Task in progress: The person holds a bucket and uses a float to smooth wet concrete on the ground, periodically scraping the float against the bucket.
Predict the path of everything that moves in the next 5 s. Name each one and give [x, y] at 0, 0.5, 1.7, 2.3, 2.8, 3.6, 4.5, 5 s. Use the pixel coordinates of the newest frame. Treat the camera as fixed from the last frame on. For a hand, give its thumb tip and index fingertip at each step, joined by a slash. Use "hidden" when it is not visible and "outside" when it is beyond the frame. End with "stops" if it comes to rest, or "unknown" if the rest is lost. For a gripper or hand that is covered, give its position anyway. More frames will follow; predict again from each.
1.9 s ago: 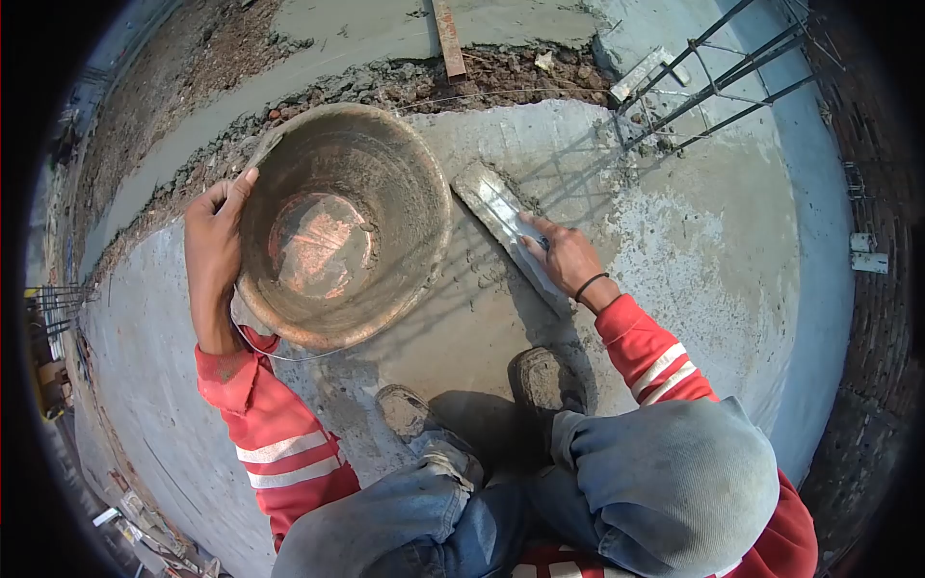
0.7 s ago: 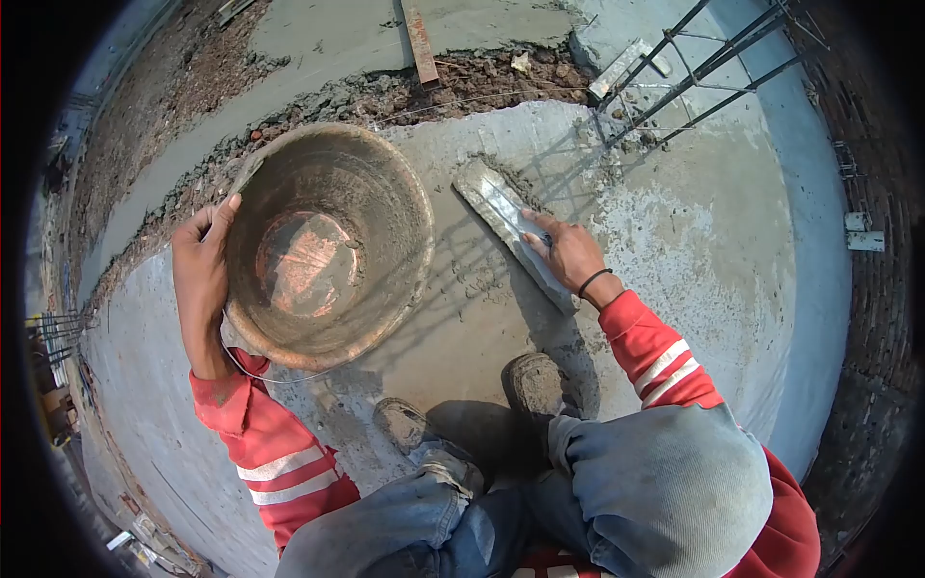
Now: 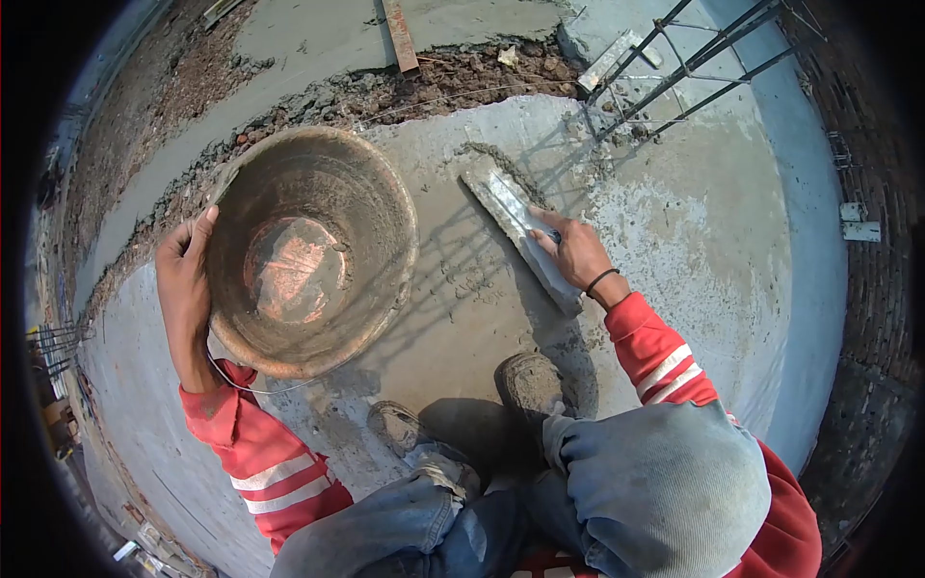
rectangular concrete float: [522, 231] [529, 222] [558, 248] [568, 252] [513, 259] [488, 246] [551, 131] [554, 126]
left hand: [210, 205]/[210, 244] [204, 205]/[210, 240] [210, 201]/[202, 245] [210, 200]/[210, 240] [216, 194]/[218, 227] [213, 196]/[216, 232] [201, 211]/[212, 245] [190, 245]/[210, 262]
right hand: [538, 230]/[539, 208] [544, 221]/[545, 200] [572, 245]/[576, 219] [583, 262]/[584, 235] [531, 274]/[533, 239] [494, 252]/[498, 220] [546, 168]/[543, 125] [547, 156]/[557, 130]

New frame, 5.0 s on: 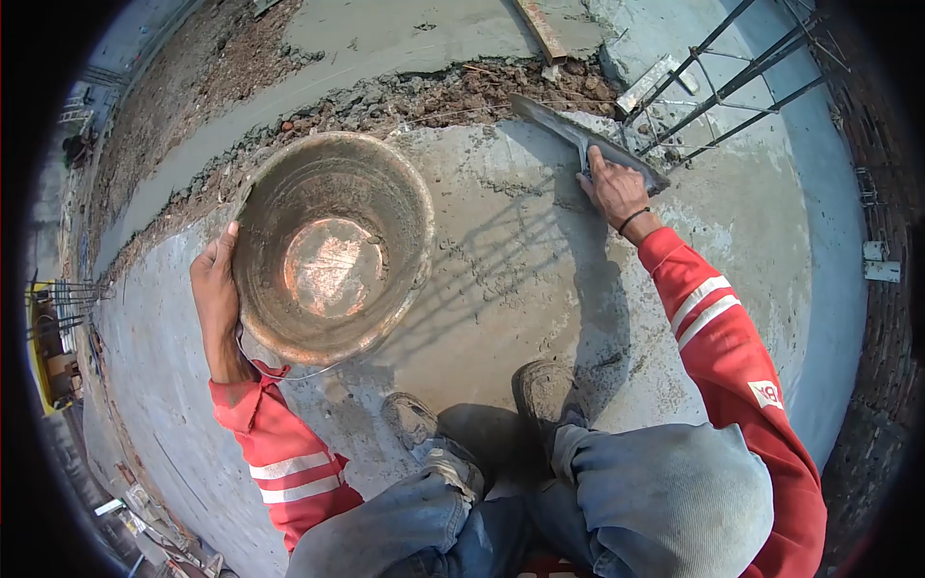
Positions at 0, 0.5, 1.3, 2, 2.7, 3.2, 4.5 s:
round cement-coated bucket: [332, 249] [282, 274] [290, 248] stops
rectangular concrete float: [591, 144] [503, 277] [508, 288] [556, 274] [502, 203] [537, 229] [513, 303]
left hand: [231, 222]/[249, 240] [192, 283]/[214, 294] [197, 220]/[207, 258] [206, 207]/[217, 230] [208, 213]/[217, 239] [201, 219]/[214, 236] [208, 209]/[220, 236]
right hand: [583, 173]/[595, 149] [510, 324]/[524, 301] [529, 277]/[526, 295] [573, 266]/[578, 257] [511, 209]/[510, 195] [552, 241]/[550, 227] [538, 320]/[532, 301]

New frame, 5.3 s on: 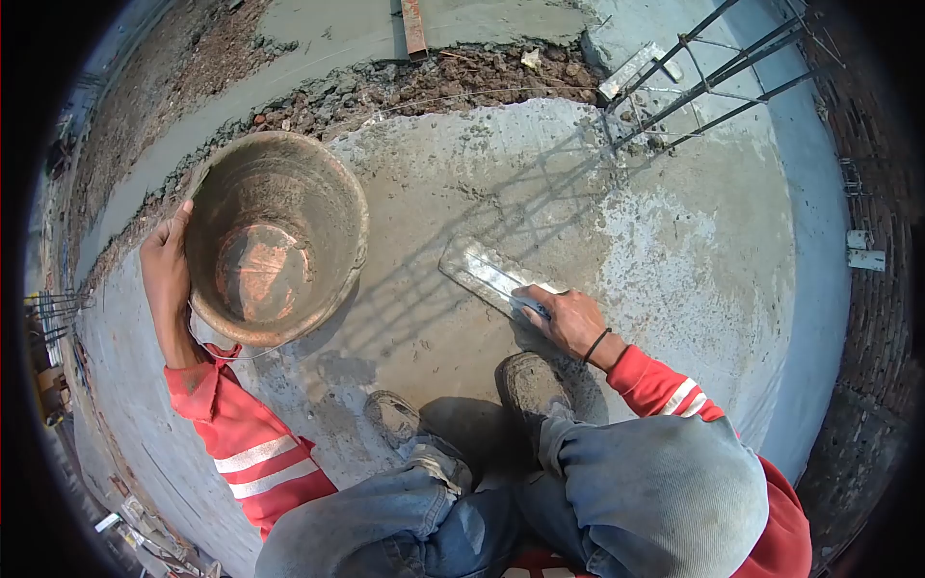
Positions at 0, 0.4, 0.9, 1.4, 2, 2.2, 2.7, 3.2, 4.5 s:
rectangular concrete float: [506, 286] [527, 200] [538, 204] [574, 249] [594, 236] [600, 289] [595, 277] [552, 239] [555, 237]
right hand: [528, 306]/[527, 290] [536, 216]/[539, 200] [546, 214]/[551, 201] [585, 255]/[586, 246] [600, 246]/[605, 239] [600, 303]/[607, 291] [596, 294]/[601, 283] [558, 252]/[565, 240] [562, 249]/[570, 241]

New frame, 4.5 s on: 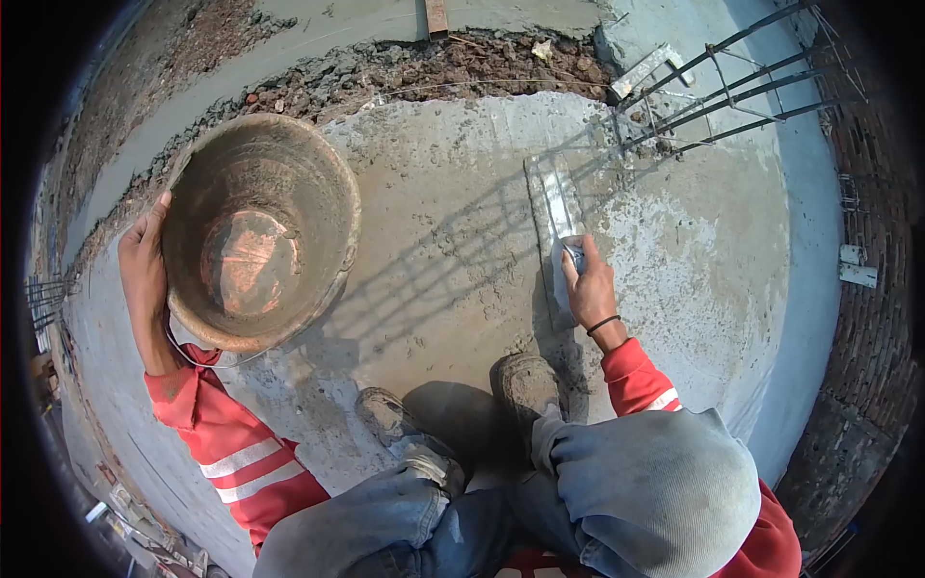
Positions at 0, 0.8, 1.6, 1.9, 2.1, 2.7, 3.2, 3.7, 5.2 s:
round cement-coated bucket: [260, 234] [253, 236] [253, 235] [242, 242] [240, 239] [246, 237] [253, 234] stops
rectangular concrete float: [559, 237] [612, 208] [600, 198] [591, 298] [595, 254] [567, 263] [555, 194] [597, 300] [499, 236]
left hand: [161, 191]/[176, 212] [151, 204]/[166, 206] [151, 202]/[163, 194] [145, 224]/[160, 221] [144, 219]/[157, 215] [145, 217]/[156, 209] [148, 205]/[158, 193] [145, 214]/[155, 202] [158, 195]/[171, 211]
right hand: [566, 250]/[574, 242] [612, 221]/[618, 213] [606, 205]/[613, 198] [596, 311]/[603, 303] [604, 265]/[610, 260] [577, 279]/[583, 269] [562, 199]/[573, 192] [601, 318]/[605, 308] [515, 256]/[520, 235]

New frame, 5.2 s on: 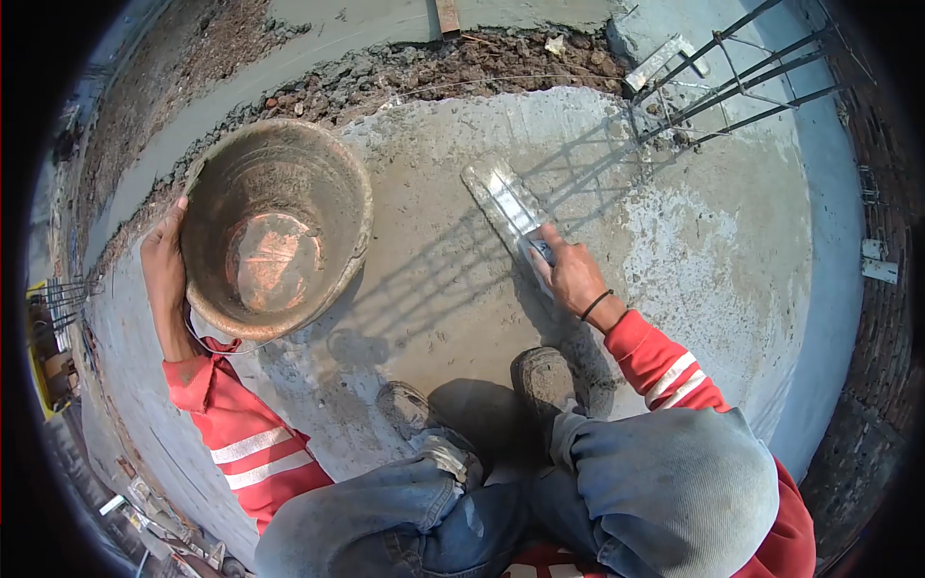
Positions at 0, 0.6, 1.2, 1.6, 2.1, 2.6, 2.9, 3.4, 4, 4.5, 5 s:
round cement-coated bucket: [275, 231] [276, 230] [273, 236] [272, 256] [298, 271] [305, 283] [291, 270] [292, 249] [278, 250] [250, 252] [242, 260]
rectangular concrete float: [517, 231] [525, 235] [522, 203] [524, 212] [349, 274] [336, 326] [377, 314] [580, 316] [556, 243] [535, 221] [509, 230]
left hand: [180, 196]/[193, 212] [183, 195]/[197, 213] [190, 196]/[193, 232] [208, 205]/[210, 224] [266, 210]/[253, 227] [264, 243]/[253, 261] [228, 227]/[225, 244] [216, 192]/[213, 230] [187, 222]/[199, 235] [173, 230]/[187, 249] [176, 226]/[186, 239]
right hand: [533, 250]/[538, 229] [539, 251]/[547, 235] [527, 214]/[533, 199] [543, 204]/[557, 178] [354, 258]/[365, 256] [338, 310]/[342, 310] [400, 315]/[378, 313] [606, 333]/[604, 307] [574, 253]/[577, 229] [550, 234]/[553, 212] [514, 259]/[520, 223]

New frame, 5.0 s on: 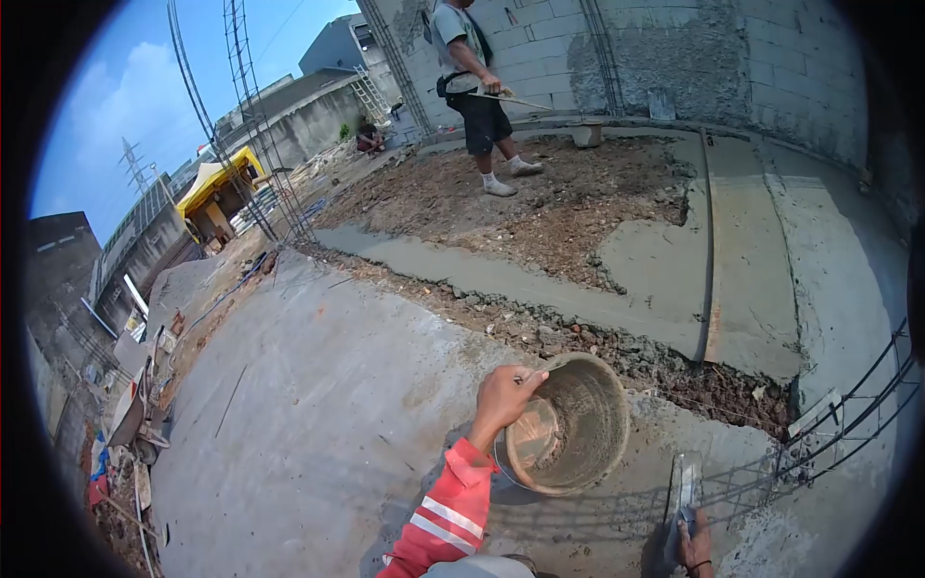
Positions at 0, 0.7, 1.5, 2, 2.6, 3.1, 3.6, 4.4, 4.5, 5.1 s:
round cement-coated bucket: [561, 425] [577, 429] [565, 425] [572, 427] [579, 428] [566, 427] [565, 425] [566, 426] [560, 425] [541, 424]
rectangular concrete float: [684, 503] [675, 522] [696, 491] [724, 500] [747, 512] [747, 510] [729, 500] [722, 532] [747, 501] [751, 515]
left hand: [544, 372]/[531, 380] [566, 375]/[548, 387] [532, 365]/[520, 385] [548, 363]/[534, 383] [560, 358]/[552, 379] [539, 360]/[531, 380] [540, 358]/[529, 379] [542, 362]/[529, 384] [530, 362]/[520, 384] [499, 368]/[496, 384]
right hand: [677, 520]/[690, 502] [673, 531]/[680, 522] [698, 498]/[706, 490] [726, 508]/[736, 500] [746, 522]/[752, 517] [750, 523]/[757, 515] [731, 508]/[740, 503] [728, 538]/[735, 533] [750, 513]/[757, 508] [752, 521]/[760, 514]

